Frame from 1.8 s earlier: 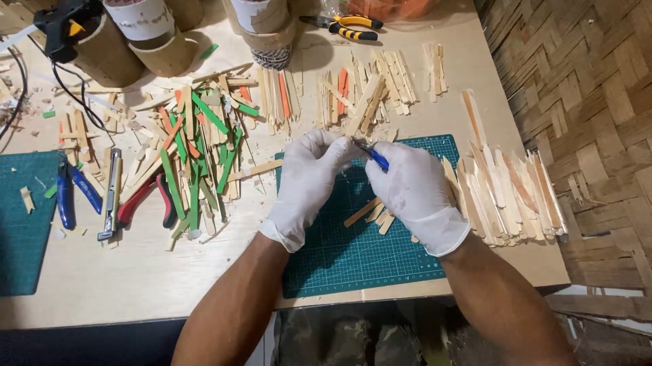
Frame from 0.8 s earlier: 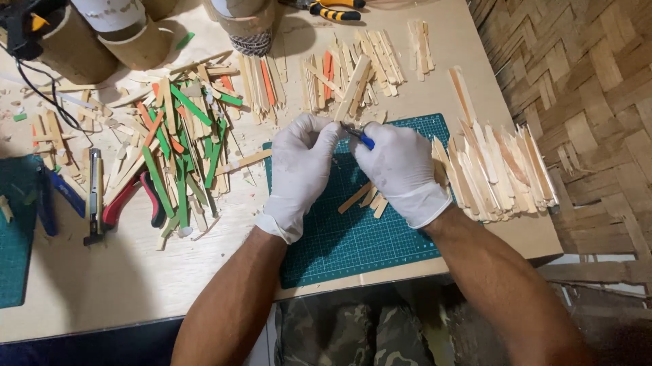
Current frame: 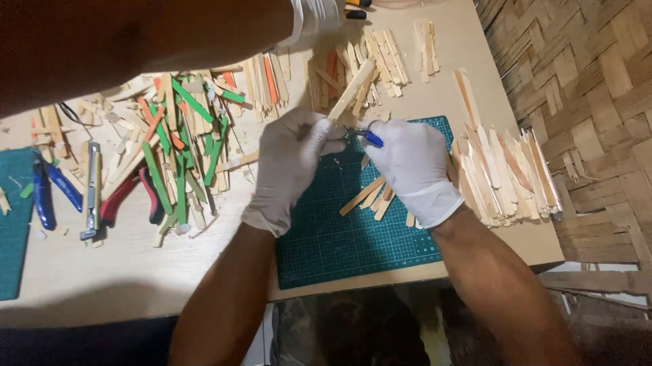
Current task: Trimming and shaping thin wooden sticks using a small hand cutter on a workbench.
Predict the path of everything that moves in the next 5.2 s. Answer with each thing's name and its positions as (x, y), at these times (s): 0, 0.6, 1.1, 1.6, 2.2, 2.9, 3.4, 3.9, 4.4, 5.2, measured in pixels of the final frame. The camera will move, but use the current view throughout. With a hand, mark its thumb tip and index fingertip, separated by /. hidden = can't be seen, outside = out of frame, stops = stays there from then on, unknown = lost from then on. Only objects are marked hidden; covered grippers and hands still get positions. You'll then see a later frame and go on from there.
blue-handled flush cutter: (370, 137) (369, 141) (369, 141) (369, 143) (369, 142) (435, 97) (428, 99) (440, 92) (402, 114) (407, 107)
pale wooden craft stick: (349, 91) (360, 111) (360, 117) (360, 121) (360, 120) (365, 109) (365, 123) (361, 103) (330, 112) (367, 135)
left hand: (330, 121)/(333, 121) (334, 134)/(337, 132) (335, 140)/(339, 141) (330, 147)/(335, 140) (331, 140)/(333, 134) (333, 130)/(336, 129) (338, 137)/(338, 140) (343, 122)/(320, 88) (346, 105)/(354, 124) (363, 145)/(370, 155)
right hand: (363, 139)/(376, 140) (376, 144)/(388, 143) (378, 140)/(385, 139) (364, 148)/(386, 153) (364, 141)/(379, 145) (399, 101)/(397, 109) (374, 108)/(384, 109) (396, 88)/(401, 94) (364, 110)/(366, 115) (367, 120)/(376, 119)

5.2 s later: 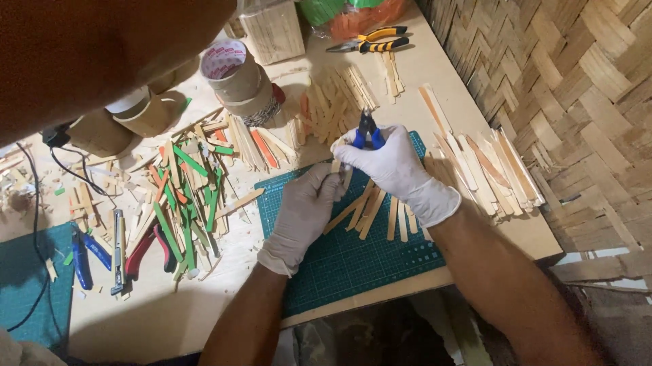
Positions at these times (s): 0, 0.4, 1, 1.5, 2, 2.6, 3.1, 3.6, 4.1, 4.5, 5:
blue-handled flush cutter: (367, 132) (381, 121) (379, 123) (375, 124) (376, 121) (342, 168) (340, 170) (339, 170) (335, 170) (333, 166) (344, 163)
pale wooden craft stick: (337, 163) (337, 154) (335, 154) (335, 148) (334, 145) (311, 140) (314, 140) (316, 139) (316, 142) (311, 133) (320, 143)
left hand: (335, 173)/(344, 180) (338, 174)/(326, 152) (336, 167)/(335, 165) (320, 160)/(333, 174) (317, 163)/(329, 179) (297, 159)/(310, 174) (301, 157)/(314, 173) (304, 160)/(314, 175) (300, 162)/(313, 177) (296, 160)/(310, 171) (303, 160)/(312, 173)
right hand: (334, 150)/(342, 147) (341, 134)/(349, 141) (339, 134)/(348, 141) (338, 132)/(343, 138) (332, 130)/(335, 130) (332, 169)/(344, 173) (333, 170)/(340, 174) (333, 170)/(343, 175) (335, 168)/(347, 176) (324, 166)/(341, 168) (337, 169)/(349, 161)

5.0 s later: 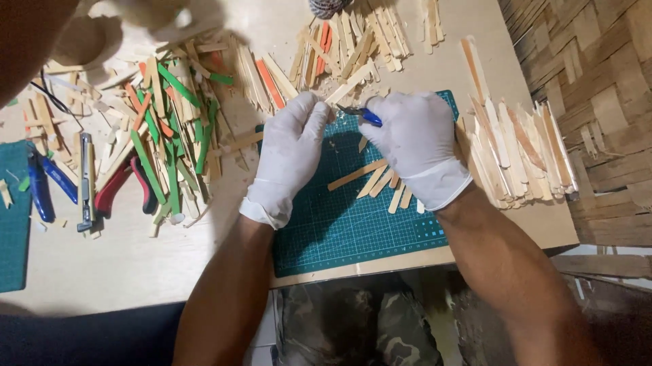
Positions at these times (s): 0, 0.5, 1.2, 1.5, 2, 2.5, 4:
blue-handled flush cutter: (368, 116) (367, 119) (365, 117) (365, 118) (366, 116) (426, 67) (375, 105)
pale wooden craft stick: (348, 85) (350, 90) (351, 93) (352, 94) (351, 88) (365, 87) (322, 103)
left hand: (325, 104)/(333, 122) (327, 106)/(334, 122) (325, 109)/(333, 127) (325, 111)/(335, 128) (322, 102)/(333, 121) (338, 109)/(346, 125) (323, 94)/(325, 90)
right hand: (358, 122)/(373, 115) (359, 127)/(372, 119) (358, 125)/(374, 120) (364, 124)/(381, 122) (361, 120)/(377, 117) (380, 69)/(387, 77) (338, 127)/(347, 124)

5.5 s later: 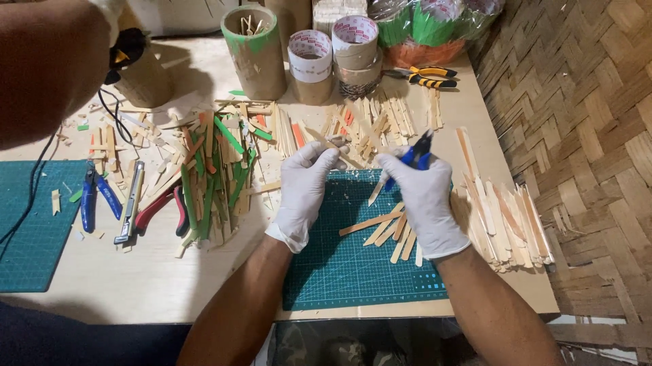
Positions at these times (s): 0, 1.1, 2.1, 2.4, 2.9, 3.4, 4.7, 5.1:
blue-handled flush cutter: (418, 155) (433, 136) (432, 174) (438, 166) (454, 167) (454, 164) (456, 159) (449, 149)
pale wooden craft stick: (332, 147) (333, 163) (372, 213) (374, 217) (351, 162) (353, 166) (353, 177) (358, 173)
left hand: (342, 148)/(341, 142) (336, 154)/(342, 153) (367, 226)/(365, 220) (390, 231)/(377, 225) (345, 160)/(359, 170) (347, 168)/(361, 170) (356, 171)/(366, 170) (357, 173)/(365, 167)
right hand: (373, 154)/(384, 153) (401, 143)/(407, 145) (418, 199)/(435, 202) (425, 185)/(441, 194) (446, 188)/(457, 194) (442, 187)/(452, 194) (440, 179)/(451, 189) (404, 148)/(413, 139)

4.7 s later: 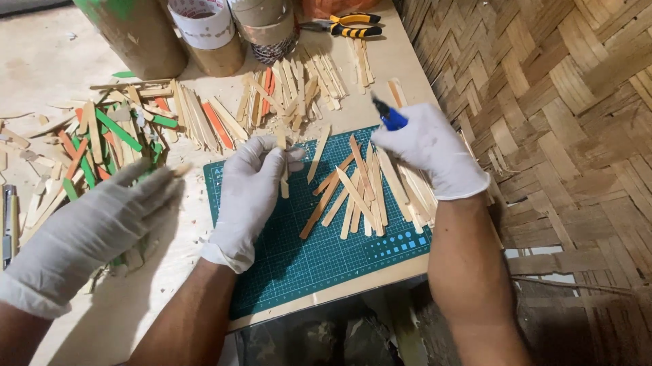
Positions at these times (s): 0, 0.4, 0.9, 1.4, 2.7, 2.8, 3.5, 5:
blue-handled flush cutter: (390, 117) (378, 108) (338, 147) (335, 150) (334, 147) (334, 147) (335, 145) (307, 157)
pale wooden craft stick: (282, 158) (286, 152) (296, 152) (294, 153) (298, 161) (298, 160) (300, 161) (254, 140)
tan wooden craft stick: hidden (335, 152) (299, 170) (297, 173) (296, 179) (296, 178) hidden (257, 142)
left hand: (284, 150)/(295, 147) (285, 152)/(294, 144) (292, 154)/(297, 155) (293, 157)/(299, 158) (308, 163)/(315, 150) (307, 163)/(312, 150) (306, 170)/(311, 151) (254, 122)/(261, 127)
right hand: (378, 142)/(390, 150) (330, 115)/(338, 103) (294, 142)/(298, 133) (295, 145)/(298, 140) (292, 142)/(295, 137) (294, 143)/(297, 136) (289, 152)/(296, 138) (288, 155)/(296, 164)

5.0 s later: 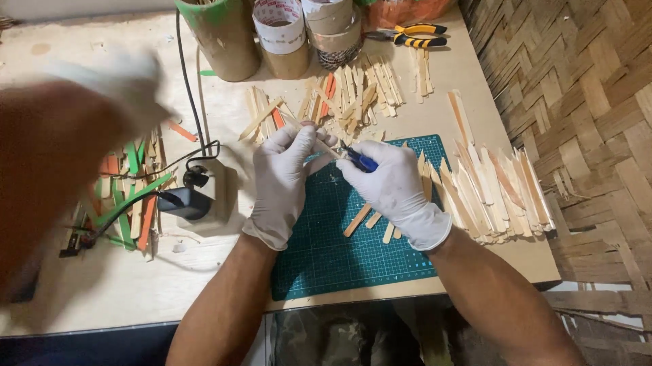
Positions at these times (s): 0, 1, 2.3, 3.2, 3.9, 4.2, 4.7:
blue-handled flush cutter: (361, 160) (361, 152) (389, 137) (386, 135) (379, 138) (377, 140) (375, 143)
pale wooden craft stick: (314, 139) (314, 136) (348, 140) (337, 135) (325, 133) (324, 133) (333, 134)
tan wooden craft stick: (316, 141) (317, 139) (348, 142) (337, 138) (325, 136) (324, 136) (333, 136)
left hand: (316, 123)/(321, 128) (308, 128)/(324, 115) (345, 145)/(359, 150) (331, 140)/(353, 148) (325, 132)/(339, 138) (323, 133)/(338, 140) (333, 137)/(344, 143)
right hand: (343, 156)/(349, 166) (326, 168)/(335, 171) (356, 137)/(356, 133) (363, 137)/(362, 152) (364, 144)/(370, 158) (364, 147)/(363, 155) (356, 142)/(366, 161)

